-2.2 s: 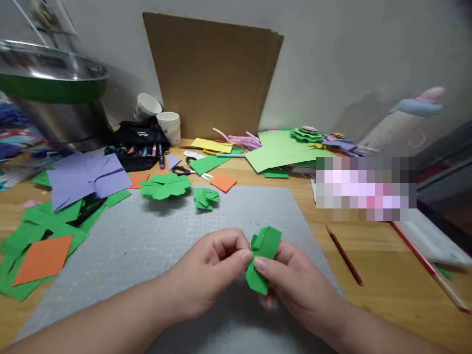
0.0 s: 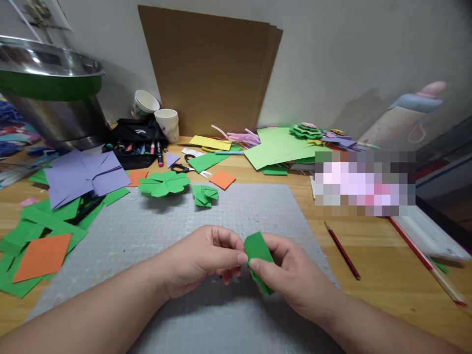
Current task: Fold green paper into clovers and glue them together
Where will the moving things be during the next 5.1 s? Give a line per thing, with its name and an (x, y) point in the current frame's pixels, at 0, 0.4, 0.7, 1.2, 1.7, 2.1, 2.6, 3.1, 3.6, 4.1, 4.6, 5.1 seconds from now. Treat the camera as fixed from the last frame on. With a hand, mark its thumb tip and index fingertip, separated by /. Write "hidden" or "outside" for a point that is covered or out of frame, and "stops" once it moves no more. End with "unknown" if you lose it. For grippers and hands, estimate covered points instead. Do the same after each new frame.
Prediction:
green paper folded into a heart leaf: (259, 260) (259, 261) (256, 264) (260, 266) (258, 266) (256, 271) (256, 273) (253, 264) (258, 257) (257, 263) (257, 266) (253, 279)
left hand: (252, 260)/(244, 262) (253, 261)/(241, 265) (245, 269)/(236, 266) (247, 254)/(235, 267) (248, 253)/(237, 262) (247, 260)/(239, 267) (240, 267)/(235, 271) (236, 259)/(229, 270) (252, 245)/(243, 253) (253, 248)/(243, 250) (250, 248)/(236, 264) (251, 257)/(234, 270)
right hand: (246, 262)/(253, 272) (246, 266)/(250, 273) (243, 270)/(248, 276) (243, 253)/(251, 271) (244, 252)/(255, 268) (245, 257)/(264, 272) (245, 261)/(261, 276) (244, 256)/(255, 270) (246, 244)/(250, 255) (246, 250)/(246, 262) (246, 252)/(253, 265) (244, 261)/(257, 274)

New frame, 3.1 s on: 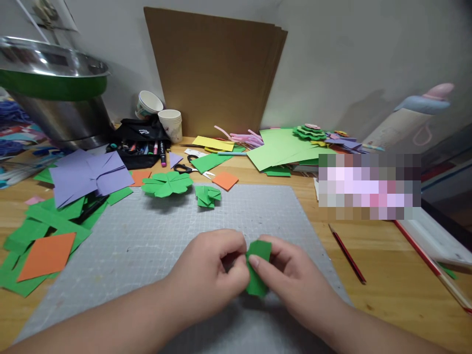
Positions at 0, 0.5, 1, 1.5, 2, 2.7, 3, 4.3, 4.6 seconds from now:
green paper folded into a heart leaf: (258, 266) (264, 259) (263, 266) (263, 269) (259, 282) (260, 283) (260, 278) (263, 267) (264, 249)
left hand: (241, 260)/(234, 272) (258, 248)/(248, 255) (259, 250)/(248, 252) (255, 250)/(241, 266) (257, 259)/(240, 272) (256, 255)/(239, 272) (260, 253)/(244, 268) (238, 259)/(233, 268) (244, 247)/(240, 258)
right hand: (249, 258)/(260, 273) (252, 246)/(255, 257) (251, 252)/(251, 264) (251, 254)/(259, 267) (250, 264)/(263, 277) (251, 261)/(265, 276) (252, 256)/(264, 271) (251, 260)/(253, 271) (252, 244)/(253, 250)

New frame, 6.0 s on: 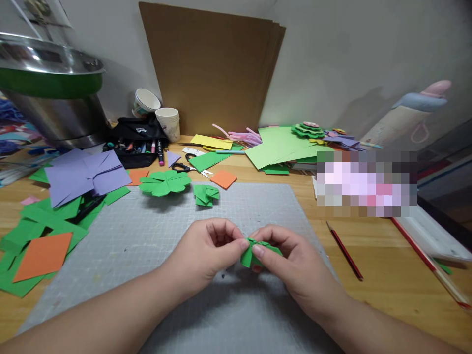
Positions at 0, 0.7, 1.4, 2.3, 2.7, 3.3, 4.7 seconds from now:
green paper folded into a heart leaf: (258, 252) (257, 252) (256, 266) (253, 268) (250, 281) (264, 276) (252, 230)
left hand: (256, 244)/(242, 247) (251, 240)/(241, 248) (249, 247)/(243, 250) (250, 247)/(245, 254) (244, 264)/(244, 268) (232, 260)/(227, 256) (259, 248)/(251, 249)
right hand: (250, 246)/(252, 252) (251, 244)/(251, 252) (248, 249)/(251, 258) (253, 244)/(254, 260) (250, 263)/(257, 278) (262, 248)/(271, 263) (255, 229)/(258, 241)

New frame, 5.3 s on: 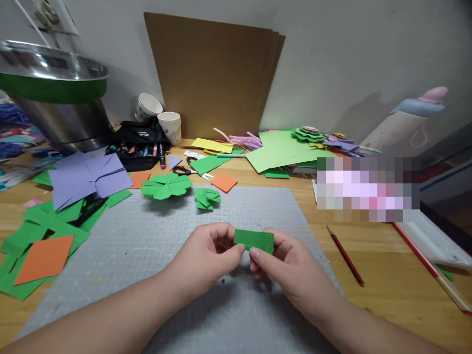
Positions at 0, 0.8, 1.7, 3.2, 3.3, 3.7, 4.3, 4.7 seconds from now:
green paper folded into a heart leaf: (254, 241) (260, 236) (256, 246) (258, 253) (263, 244) (261, 249) (253, 257) (253, 258)
left hand: (250, 249)/(243, 254) (246, 238)/(248, 253) (257, 239)/(244, 253) (256, 243)/(243, 258) (258, 243)/(249, 251) (253, 253)/(245, 256) (250, 253)/(244, 252) (248, 240)/(241, 260)
right hand: (247, 251)/(255, 259) (251, 243)/(254, 257) (244, 252)/(249, 269) (245, 260)/(253, 276) (250, 249)/(256, 267) (247, 254)/(254, 269) (253, 245)/(252, 255) (254, 244)/(259, 260)

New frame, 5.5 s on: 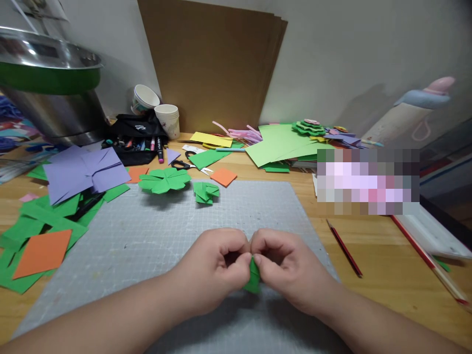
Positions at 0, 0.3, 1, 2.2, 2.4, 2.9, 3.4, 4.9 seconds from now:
green paper folded into a heart leaf: (252, 274) (254, 276) (242, 230) (247, 237) (251, 237) (254, 228) (262, 226) (255, 233)
green paper heart leaf: (210, 192) (210, 192) (210, 192) (210, 192) (210, 192) (212, 188) (252, 216) (242, 229)
left hand: (249, 259)/(237, 272) (251, 260)/(239, 276) (234, 215)/(234, 236) (251, 238)/(243, 243) (242, 225)/(236, 227) (211, 187)/(216, 190) (241, 224)/(250, 224) (248, 223)/(238, 227)
right hand: (253, 260)/(264, 267) (258, 264)/(266, 270) (261, 244)/(250, 246) (249, 235)/(249, 236) (250, 231)/(252, 236) (257, 222)/(259, 226) (266, 222)/(264, 221) (255, 226)/(258, 234)

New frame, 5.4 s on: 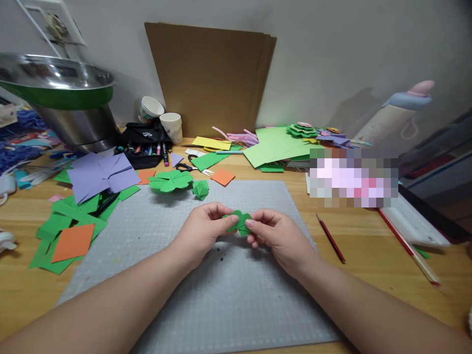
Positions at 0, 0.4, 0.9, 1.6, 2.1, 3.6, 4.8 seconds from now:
green paper folded into a heart leaf: (246, 224) (245, 227) (250, 221) (256, 213) (253, 218) (245, 231) (250, 220)
green paper heart leaf: (235, 220) (234, 220) (239, 213) (248, 204) (246, 206) (242, 216) (246, 205)
green paper heart leaf: (201, 189) (201, 189) (204, 189) (233, 209) (235, 211) (231, 220) (237, 208)
left hand: (245, 217)/(234, 218) (242, 220)/(238, 217) (201, 192)/(208, 182) (236, 206)/(228, 208) (237, 207)/(230, 210) (246, 218)/(233, 217) (248, 222)/(240, 225)
right hand: (244, 220)/(248, 224) (241, 223)/(243, 225) (246, 214)/(246, 219) (255, 206)/(255, 209) (252, 210)/(250, 213) (241, 223)/(244, 231) (250, 215)/(249, 219)

